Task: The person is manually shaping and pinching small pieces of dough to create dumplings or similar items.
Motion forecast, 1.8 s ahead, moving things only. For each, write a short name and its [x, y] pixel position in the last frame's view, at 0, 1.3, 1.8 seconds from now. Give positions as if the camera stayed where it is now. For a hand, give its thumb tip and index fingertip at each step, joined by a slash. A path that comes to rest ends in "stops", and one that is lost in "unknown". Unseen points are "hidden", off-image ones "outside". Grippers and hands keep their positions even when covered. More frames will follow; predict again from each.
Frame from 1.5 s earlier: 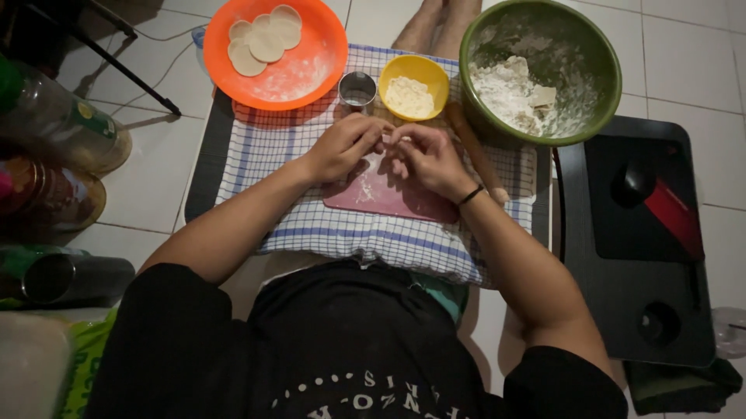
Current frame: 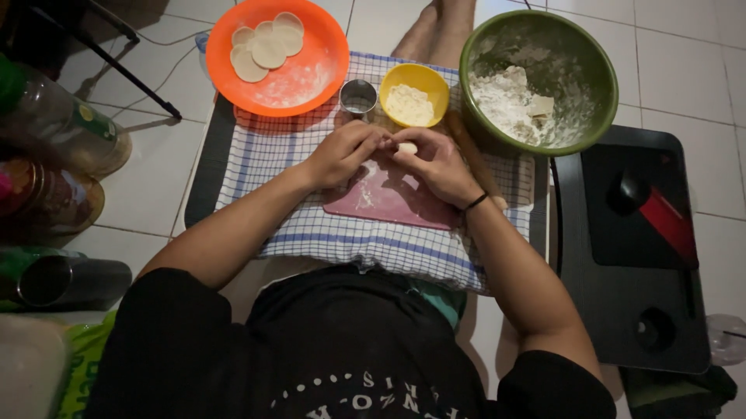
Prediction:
right hand: [390, 160]/[388, 140] [396, 150]/[382, 142] [399, 142]/[387, 135]

